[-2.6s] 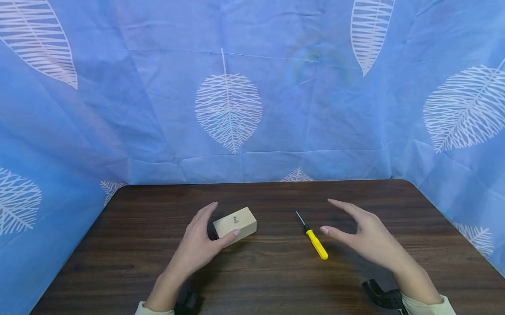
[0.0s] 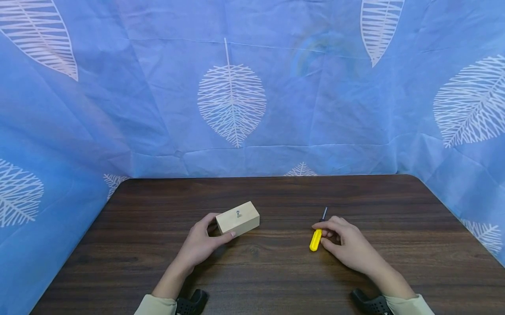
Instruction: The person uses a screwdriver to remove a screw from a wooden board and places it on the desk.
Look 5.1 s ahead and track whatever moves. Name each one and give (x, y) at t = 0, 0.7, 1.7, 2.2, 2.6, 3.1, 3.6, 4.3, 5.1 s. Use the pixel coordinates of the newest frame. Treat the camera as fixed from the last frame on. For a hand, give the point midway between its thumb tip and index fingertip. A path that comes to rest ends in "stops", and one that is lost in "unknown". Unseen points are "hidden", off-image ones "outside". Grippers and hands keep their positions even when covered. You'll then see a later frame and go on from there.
yellow-handled screwdriver: (318, 233) (315, 233) (257, 188) (246, 182) (244, 184) (243, 185) (242, 186) (238, 189) (239, 191)
right hand: (321, 234) (318, 234) (263, 189) (249, 184) (247, 188) (246, 188) (245, 188) (242, 191) (242, 193)

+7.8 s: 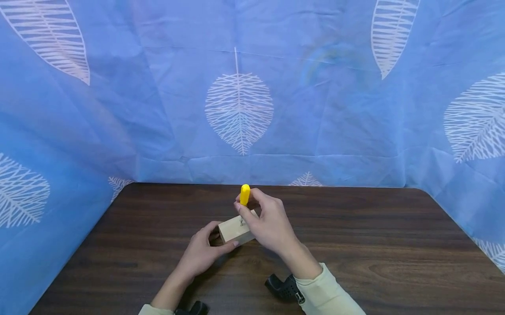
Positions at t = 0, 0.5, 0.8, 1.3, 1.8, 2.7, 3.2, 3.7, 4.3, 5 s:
right hand: (241, 204) (239, 203) (240, 204) (238, 200) (244, 201) (243, 194) (244, 189) stops

